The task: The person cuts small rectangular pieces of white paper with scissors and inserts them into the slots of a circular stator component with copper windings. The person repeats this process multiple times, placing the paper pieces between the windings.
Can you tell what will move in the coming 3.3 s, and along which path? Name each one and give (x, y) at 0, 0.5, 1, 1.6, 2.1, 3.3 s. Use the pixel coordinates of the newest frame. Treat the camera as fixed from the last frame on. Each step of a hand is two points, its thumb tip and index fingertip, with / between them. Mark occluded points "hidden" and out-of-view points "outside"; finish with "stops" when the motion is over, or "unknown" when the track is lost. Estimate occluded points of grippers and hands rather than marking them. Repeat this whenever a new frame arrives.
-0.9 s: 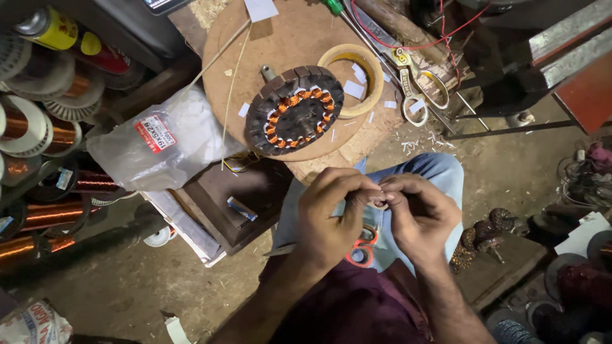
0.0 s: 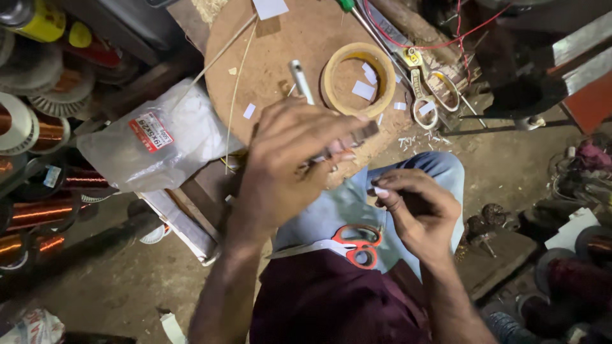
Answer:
circular stator with copper windings: (333, 146) (340, 145) (338, 144) (342, 147) (342, 151) (357, 139)
small white paper piece: (381, 192) (368, 163) (376, 160) (380, 162) (369, 157) hidden
left hand: (336, 155)/(351, 126) (346, 174)/(343, 128) (346, 158)/(346, 126) (347, 160)/(346, 129) (353, 165)/(352, 128) (347, 151)/(363, 117)
right hand: (383, 192)/(384, 183) (367, 167)/(373, 154) (372, 160)/(378, 153) (394, 161)/(397, 155) (390, 163)/(385, 154) (394, 163)/(378, 139)

